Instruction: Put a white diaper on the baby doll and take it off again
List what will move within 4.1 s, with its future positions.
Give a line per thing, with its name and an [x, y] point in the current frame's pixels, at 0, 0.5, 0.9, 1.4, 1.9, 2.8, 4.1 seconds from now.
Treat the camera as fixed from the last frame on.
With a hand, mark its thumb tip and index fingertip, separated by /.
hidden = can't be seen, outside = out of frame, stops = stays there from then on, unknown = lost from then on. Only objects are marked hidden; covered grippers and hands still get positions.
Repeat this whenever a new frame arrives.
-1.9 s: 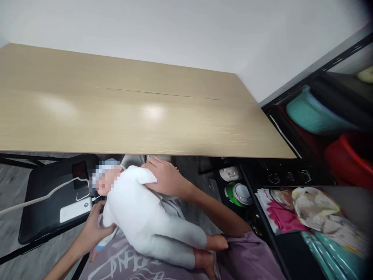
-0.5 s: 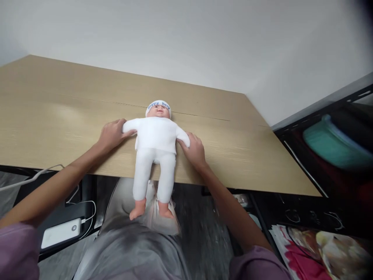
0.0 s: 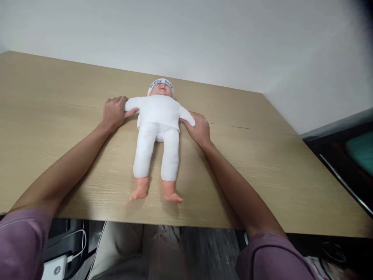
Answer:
baby doll in white clothes: [159, 122] [160, 113] stops
white diaper: [166, 246] [166, 246] [166, 246] [166, 246] [167, 262] [153, 271] [154, 221]
left hand: [138, 108]/[128, 105] [130, 108]/[123, 99] [125, 111]/[116, 98] outside/[149, 259] [175, 255]/[169, 246] outside/[143, 238] [163, 167]/[174, 167]
right hand: [181, 118]/[184, 114] [187, 115]/[193, 110] [189, 122]/[199, 112] unknown

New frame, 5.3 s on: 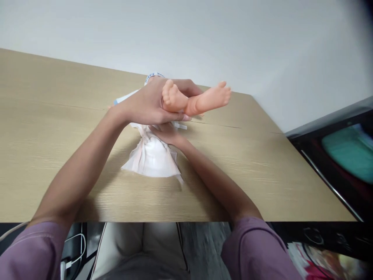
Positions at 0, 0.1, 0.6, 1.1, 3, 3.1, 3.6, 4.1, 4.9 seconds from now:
baby doll in white clothes: [163, 101] [162, 101] [162, 103] [160, 116] [155, 127] stops
white diaper: [152, 149] [152, 147] [151, 146] [156, 158] [156, 133] [155, 133] [152, 138] [152, 137] [158, 139]
left hand: [189, 119]/[203, 105] [188, 120]/[198, 108] [185, 132]/[192, 113] [153, 156]/[162, 144] [145, 112]/[136, 121] [142, 110]/[137, 112] [179, 134]/[174, 125] [176, 138]/[175, 124] [165, 126]/[166, 111]
right hand: [149, 125]/[149, 121] [150, 130]/[150, 123] [162, 131]/[162, 125] unknown

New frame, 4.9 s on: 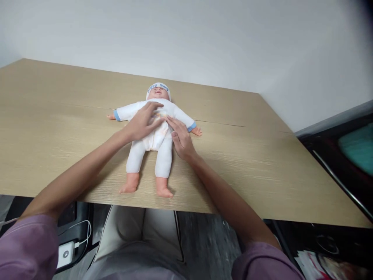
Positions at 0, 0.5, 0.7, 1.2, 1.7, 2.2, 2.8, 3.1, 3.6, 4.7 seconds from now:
white diaper: [156, 134] [153, 131] [151, 131] [148, 134] [151, 130] [151, 131] [154, 133] stops
left hand: [162, 122]/[164, 109] [137, 123]/[136, 122] [135, 131]/[129, 127] [128, 122]/[118, 128] unknown
right hand: [172, 132]/[164, 118] [164, 125]/[161, 116] [145, 119]/[143, 115] [137, 127]/[138, 117] [144, 115]/[141, 106] [157, 109]/[147, 105] [159, 153]/[161, 150] [156, 147]/[158, 150] [156, 149]/[160, 147] [159, 144]/[163, 147]

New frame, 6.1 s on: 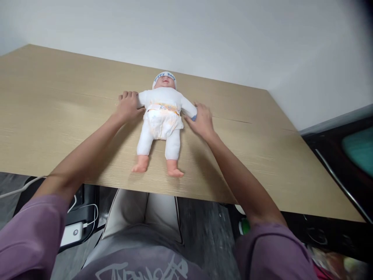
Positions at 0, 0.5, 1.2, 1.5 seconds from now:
baby doll in white clothes: [162, 112] [182, 165] [156, 269] outside
white diaper: [162, 121] [191, 177] [168, 261] [170, 266]
left hand: [144, 110]/[138, 97] [144, 163]/[132, 151] [124, 272]/[116, 259] [152, 266]/[151, 236]
right hand: [185, 115]/[192, 105] [199, 132]/[200, 123] [168, 224]/[165, 216] [178, 242]/[175, 240]

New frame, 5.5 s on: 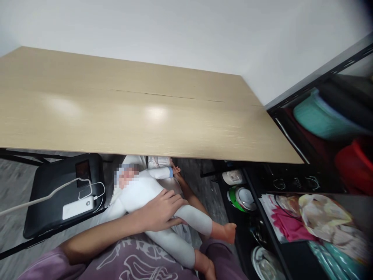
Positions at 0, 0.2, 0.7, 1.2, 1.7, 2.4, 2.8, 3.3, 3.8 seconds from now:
baby doll in white clothes: [152, 204] [152, 204] [153, 206] [150, 207] [150, 216] [159, 140] [155, 130] [154, 102] [154, 88]
left hand: [187, 226]/[187, 207] [187, 226]/[188, 207] [188, 241]/[187, 216] [125, 205]/[122, 195] [117, 220]/[116, 205] [134, 129]/[128, 123] [131, 120]/[120, 116] [133, 95]/[124, 93] [136, 86]/[126, 83]

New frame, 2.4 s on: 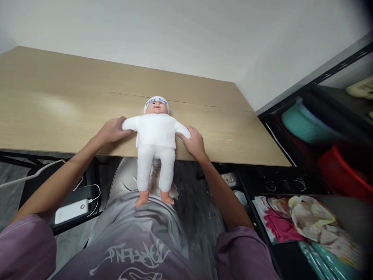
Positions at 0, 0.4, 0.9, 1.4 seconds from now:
baby doll in white clothes: [156, 142] [153, 132] [152, 106] [152, 92]
left hand: [132, 131]/[127, 125] [130, 122]/[118, 118] [132, 98]/[123, 95] [135, 90]/[125, 86]
right hand: [177, 131]/[181, 132] [175, 123]/[178, 122] [170, 102]/[174, 103] [168, 93]/[174, 92]

